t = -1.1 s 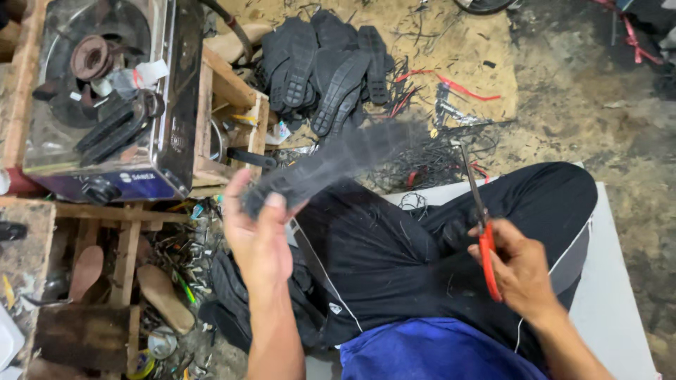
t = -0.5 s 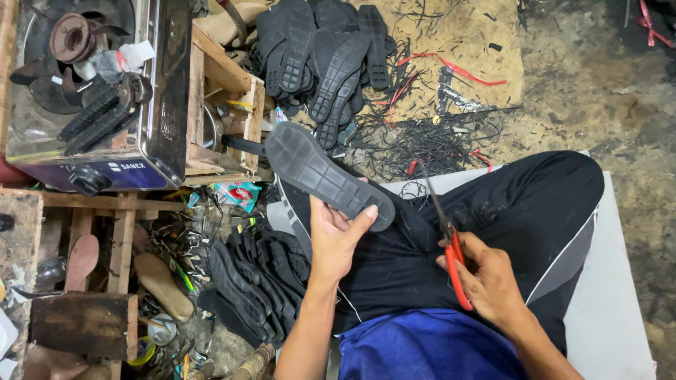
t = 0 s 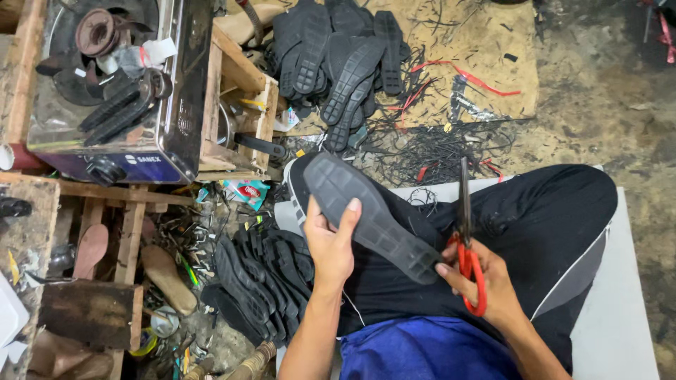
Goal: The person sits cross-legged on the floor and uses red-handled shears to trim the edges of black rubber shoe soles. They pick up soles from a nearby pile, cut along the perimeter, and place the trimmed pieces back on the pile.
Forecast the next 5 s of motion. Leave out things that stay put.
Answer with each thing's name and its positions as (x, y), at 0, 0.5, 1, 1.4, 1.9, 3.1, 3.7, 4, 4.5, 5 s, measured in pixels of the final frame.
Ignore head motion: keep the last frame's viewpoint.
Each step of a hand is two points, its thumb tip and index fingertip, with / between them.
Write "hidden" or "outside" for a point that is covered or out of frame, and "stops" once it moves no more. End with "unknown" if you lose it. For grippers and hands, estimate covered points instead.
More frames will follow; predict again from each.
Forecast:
black rubber shoe sole: (371, 217) (385, 226) (339, 206) (320, 228) (325, 220) (331, 211) (339, 201) (346, 202) (357, 206) (293, 259)
red-handled shears: (466, 237) (450, 240) (447, 244) (421, 243) (422, 241) (422, 242) (437, 248) (432, 244) (430, 251) (469, 221)
left hand: (356, 203)/(340, 180) (366, 201)/(359, 192) (360, 209)/(316, 174) (361, 218)/(295, 196) (357, 220)/(300, 187) (365, 228)/(320, 172) (373, 228)/(337, 183) (372, 227)/(355, 194) (378, 233)/(363, 197) (285, 256)/(286, 247)
right hand: (439, 268)/(446, 256) (445, 261)/(461, 252) (439, 268)/(455, 256) (412, 275)/(442, 246) (418, 273)/(443, 245) (425, 273)/(449, 244) (435, 280)/(456, 251) (429, 277)/(453, 245) (429, 282)/(448, 262) (468, 244)/(466, 239)

